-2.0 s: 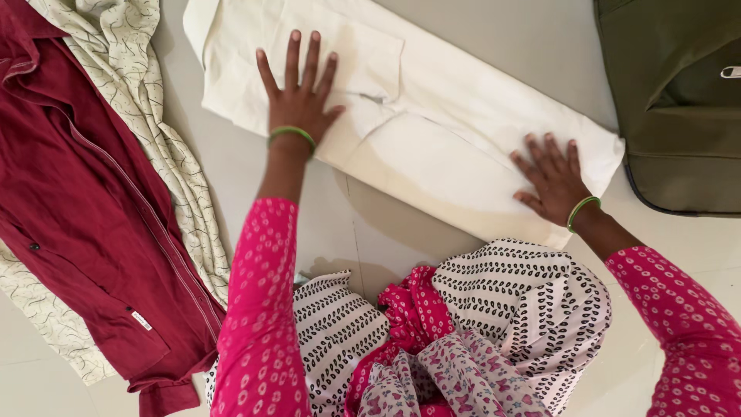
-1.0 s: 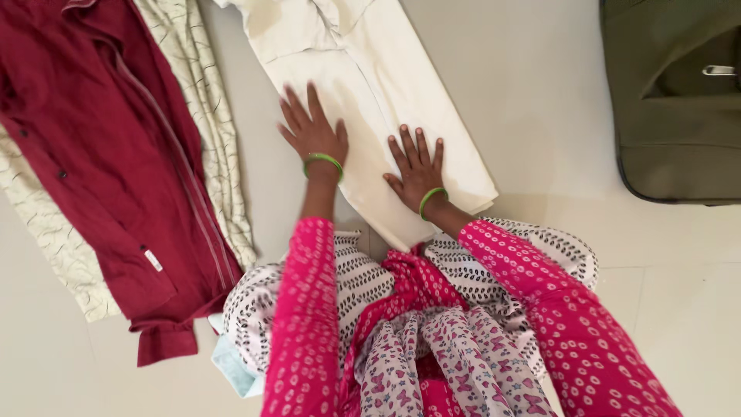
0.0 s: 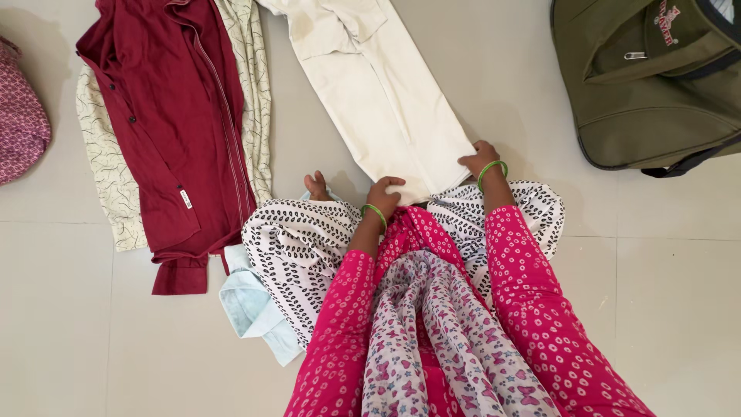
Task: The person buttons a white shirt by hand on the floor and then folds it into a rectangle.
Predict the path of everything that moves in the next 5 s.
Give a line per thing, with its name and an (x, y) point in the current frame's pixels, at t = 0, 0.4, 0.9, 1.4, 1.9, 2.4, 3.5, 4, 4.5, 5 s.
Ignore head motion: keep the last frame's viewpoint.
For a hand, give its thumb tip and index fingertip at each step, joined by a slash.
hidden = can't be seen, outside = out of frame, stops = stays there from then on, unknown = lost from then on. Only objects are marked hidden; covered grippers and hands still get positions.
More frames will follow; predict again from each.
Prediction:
white shirt: (373, 75) (369, 71) (363, 62) (364, 65) (357, 66) (361, 66) (386, 101) (382, 99) stops
left hand: (396, 198)/(402, 184) (390, 183)/(392, 173) (356, 138)/(344, 137) (402, 161)/(382, 133) (401, 163)/(385, 131) (387, 170)/(388, 143) (356, 137)/(335, 125) (351, 149)/(339, 149) (350, 146)/(333, 128) (369, 161)/(355, 133)
right hand: (459, 161)/(470, 150) (461, 138)/(476, 123) (439, 90)/(450, 74) (395, 134)/(393, 103) (411, 143)/(414, 103) (424, 157)/(419, 127) (458, 123)/(464, 108) (449, 142)/(462, 120) (433, 131)/(439, 103) (409, 162)/(418, 126)

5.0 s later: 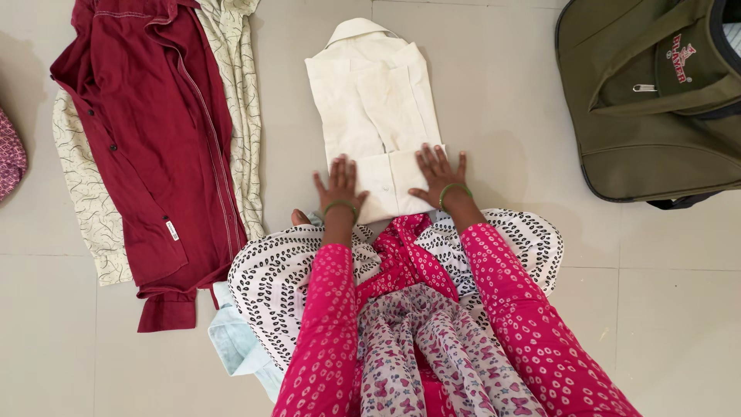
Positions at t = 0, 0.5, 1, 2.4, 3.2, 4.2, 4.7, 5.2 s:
white shirt: (376, 125) (380, 119) (381, 126) (389, 120) (403, 129) (392, 157) (394, 151) (394, 141)
left hand: (367, 190)/(353, 161) (387, 192)/(380, 159) (350, 191)/(324, 168) (372, 208)/(369, 179) (369, 217)/(372, 203) (345, 181)/(313, 162) (346, 171)/(328, 155) (346, 153)/(326, 127)
right hand: (409, 190)/(418, 152) (402, 204)/(404, 164) (419, 222)/(430, 167) (452, 200)/(437, 170) (469, 203)/(455, 194) (441, 178)/(468, 155) (455, 171)/(468, 148) (448, 160)/(451, 138)

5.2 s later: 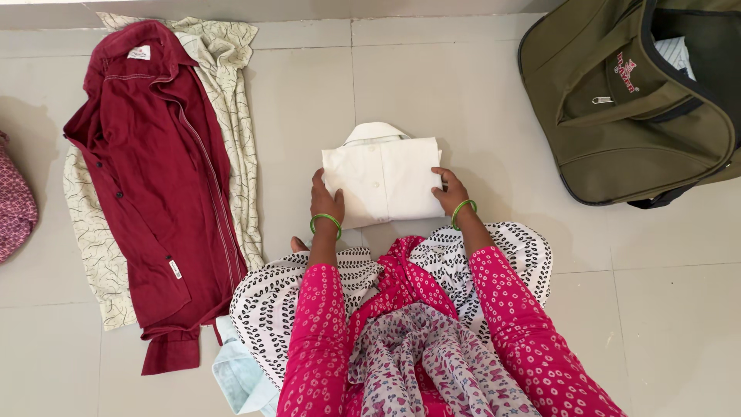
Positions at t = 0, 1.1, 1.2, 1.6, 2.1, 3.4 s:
left hand: (339, 191)/(319, 169) (334, 175)/(327, 174) (334, 175)/(327, 173) (332, 177)/(324, 171) (333, 179)/(330, 168) (332, 175)/(313, 155)
right hand: (434, 190)/(434, 170) (430, 169)/(434, 158) (429, 169)/(434, 159) (434, 171)/(438, 160) (433, 172)/(441, 150) (430, 177)/(436, 148)

